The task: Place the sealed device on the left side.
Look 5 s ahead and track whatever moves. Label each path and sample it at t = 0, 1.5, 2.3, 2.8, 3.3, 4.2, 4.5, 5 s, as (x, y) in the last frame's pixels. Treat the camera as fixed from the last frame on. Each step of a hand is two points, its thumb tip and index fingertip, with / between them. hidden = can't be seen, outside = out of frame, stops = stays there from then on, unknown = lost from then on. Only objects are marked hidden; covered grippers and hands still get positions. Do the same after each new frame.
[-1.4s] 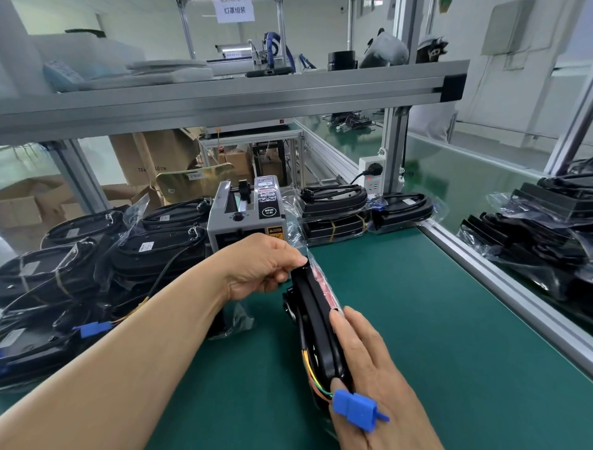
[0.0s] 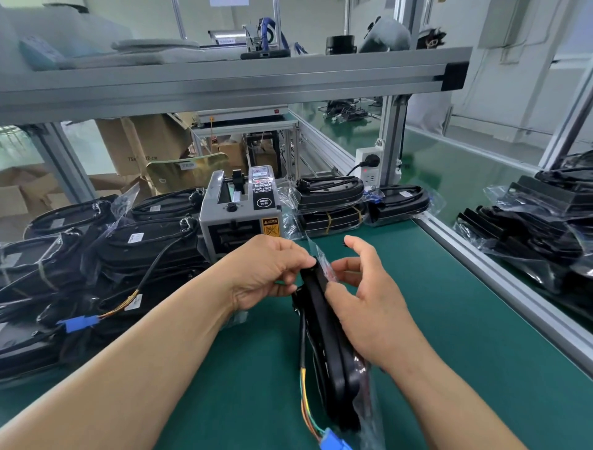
black lamp unit with plastic film and blue connector: (329, 345) (333, 342) (327, 352) (328, 356) (332, 356) (341, 353) stops
left hand: (315, 263)/(310, 264) (295, 234)/(296, 244) (307, 223)/(306, 235) (304, 311)/(306, 308) (326, 323)/(318, 320) (345, 333)/(343, 328) (342, 332)/(334, 329) (346, 334)/(340, 333)
right hand: (323, 277)/(342, 233) (338, 279)/(330, 224) (313, 280)/(310, 223) (319, 287)/(297, 262) (322, 290)/(300, 271) stops

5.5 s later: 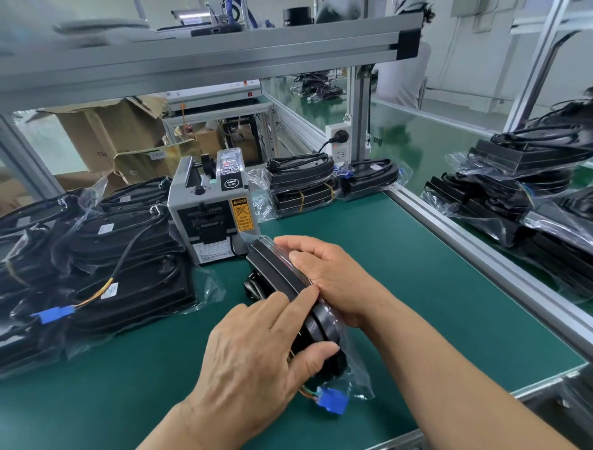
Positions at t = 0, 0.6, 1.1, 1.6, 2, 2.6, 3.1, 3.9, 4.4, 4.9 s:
black lamp unit with plastic film and blue connector: (296, 302) (293, 300) (278, 293) (256, 325) (235, 287) (280, 295) (287, 283) (281, 300) (274, 302) (269, 302)
left hand: (333, 343)/(311, 292) (330, 350)/(314, 301) (308, 347)/(305, 279) (214, 284)/(238, 294) (250, 338)/(221, 283) (206, 267)/(219, 272) (208, 218)/(208, 223) (282, 255)/(271, 260) (271, 259)/(266, 267) (271, 256)/(265, 266)
right hand: (292, 257)/(270, 244) (296, 259)/(276, 241) (269, 367)/(298, 252) (254, 376)/(265, 279) (219, 381)/(268, 249) (290, 275)/(298, 232) (289, 286)/(294, 237) (324, 262)/(278, 236) (310, 270)/(274, 237) (311, 272)/(266, 239)

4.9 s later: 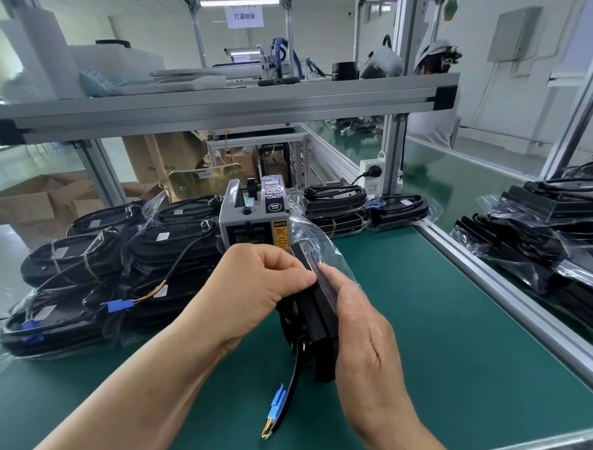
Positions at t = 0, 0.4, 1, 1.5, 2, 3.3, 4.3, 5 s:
black lamp unit with plastic film and blue connector: (313, 314) (311, 315) (339, 333) (315, 328) (330, 317) (328, 326) (327, 330) (322, 327)
left hand: (315, 275)/(310, 283) (310, 265)/(296, 271) (348, 341)/(300, 307) (332, 381)/(304, 376) (268, 258)/(275, 266) (348, 308)/(338, 315) (339, 308)/(324, 298) (336, 300)/(314, 303)
right hand: (354, 290)/(315, 260) (351, 292)/(312, 261) (377, 355)/(343, 267) (356, 312)/(329, 295) (335, 344)/(347, 297) (334, 342)/(342, 295) (330, 342)/(342, 291) (329, 344)/(340, 292)

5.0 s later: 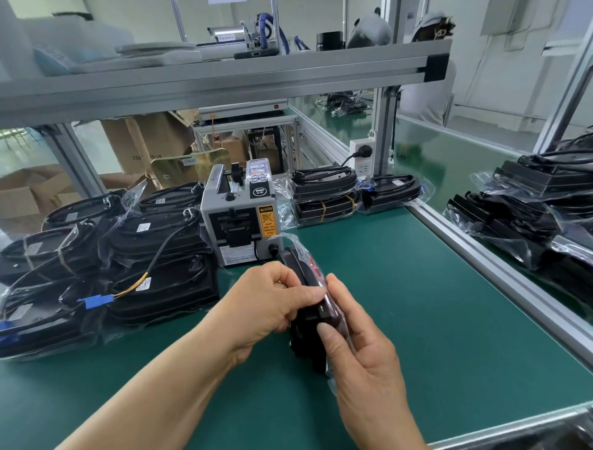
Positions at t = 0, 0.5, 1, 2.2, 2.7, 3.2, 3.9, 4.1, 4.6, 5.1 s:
black lamp unit with plastic film and blue connector: (309, 315) (306, 299) (309, 295) (308, 301) (308, 302) (308, 304) (292, 337) (308, 379) outside outside
left hand: (323, 287)/(300, 290) (232, 228)/(235, 231) (230, 227)/(230, 227) (302, 246)/(297, 248) (305, 246)/(300, 249) (305, 248)/(298, 250) (279, 277)/(285, 275) (258, 302)/(258, 301) outside outside
right hand: (317, 332)/(326, 278) (316, 327)/(326, 284) (321, 329)/(331, 285) (324, 249)/(325, 260) (318, 247)/(325, 258) (316, 245)/(324, 256) (254, 301)/(294, 285) (285, 338)/(270, 310) outside (52, 359)/(52, 312)

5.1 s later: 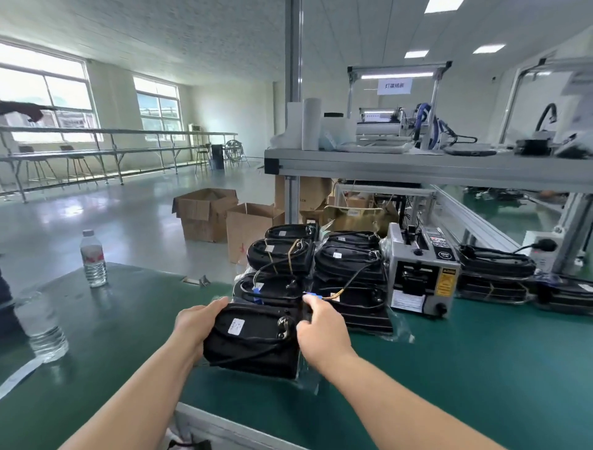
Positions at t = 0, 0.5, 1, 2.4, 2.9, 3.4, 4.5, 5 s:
black lamp unit with plastic film and blue connector: (255, 340) (268, 337) (319, 323) stops
black lamp unit with plastic film and blue connector: (496, 264) (496, 264) (496, 264) (539, 267) hidden hidden (533, 380) (540, 374)
left hand: (231, 299)/(225, 313) (230, 301)/(229, 311) (436, 338)/(433, 316) (530, 283)/(522, 262) unknown
right hand: (306, 323)/(302, 293) (307, 358)/(304, 337) (432, 351)/(422, 329) (556, 259)/(536, 272) unknown

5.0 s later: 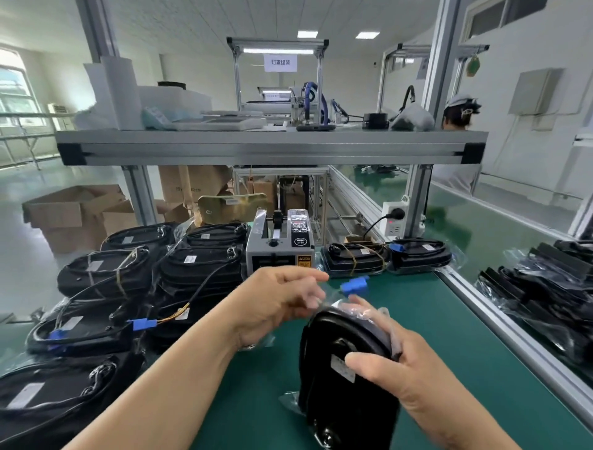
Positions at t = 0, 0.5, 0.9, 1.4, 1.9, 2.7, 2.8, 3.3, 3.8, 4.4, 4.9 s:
black lamp unit with plastic film and blue connector: (347, 382) (348, 370) (359, 366) (360, 383) (315, 421) (331, 408) (336, 412) (348, 439) (323, 446) (314, 426) (316, 441)
left hand: (320, 287)/(327, 282) (267, 279)/(273, 281) (274, 266)/(274, 270) (311, 300)/(308, 314) (306, 349)/(304, 358) (299, 361)/(301, 375) (298, 362)/(300, 376) (312, 374)/(312, 385) (306, 391)/(299, 397) (295, 339)/(287, 358) (312, 345)/(311, 353)
right hand: (347, 371)/(332, 310) (345, 358)/(344, 305) (343, 354)/(345, 303) (340, 354)/(340, 313) (335, 331)/(320, 313) (319, 335)/(309, 339) (321, 329)/(311, 334) (313, 336)/(312, 350) (333, 312)/(318, 326) (340, 351)/(311, 337) (343, 351)/(308, 365)

